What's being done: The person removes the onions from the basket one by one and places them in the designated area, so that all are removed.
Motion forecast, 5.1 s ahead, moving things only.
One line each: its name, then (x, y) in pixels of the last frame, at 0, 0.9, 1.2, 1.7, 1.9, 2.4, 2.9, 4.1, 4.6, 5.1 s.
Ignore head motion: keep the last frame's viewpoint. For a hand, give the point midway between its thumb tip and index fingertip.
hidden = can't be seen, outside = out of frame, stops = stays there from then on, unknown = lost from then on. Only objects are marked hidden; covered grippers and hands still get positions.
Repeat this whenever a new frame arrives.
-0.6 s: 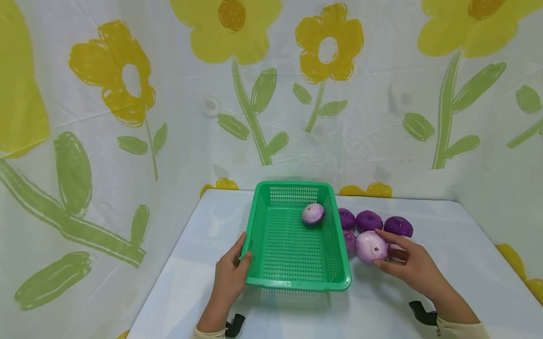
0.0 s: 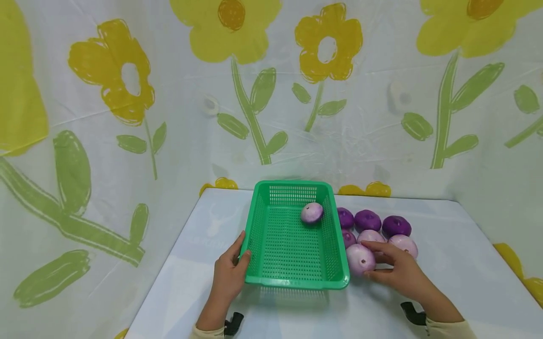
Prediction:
right hand: (362, 260) (359, 267) (360, 268) (361, 268) (362, 266) (368, 264) (367, 258) (307, 199) (304, 209) (310, 213)

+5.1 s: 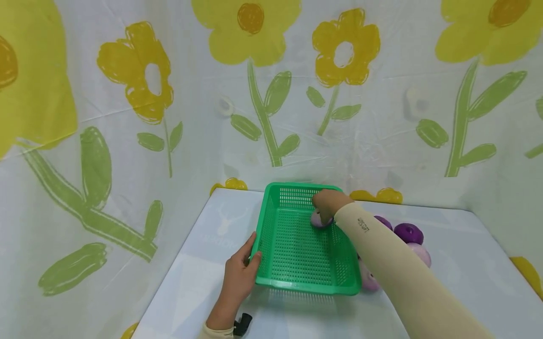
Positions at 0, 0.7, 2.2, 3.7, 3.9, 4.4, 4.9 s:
pale purple onion: (321, 218) (316, 216) (388, 243) (402, 279) stops
right hand: (320, 217) (311, 215) (390, 243) (406, 282) (406, 282) (406, 282) (410, 284)

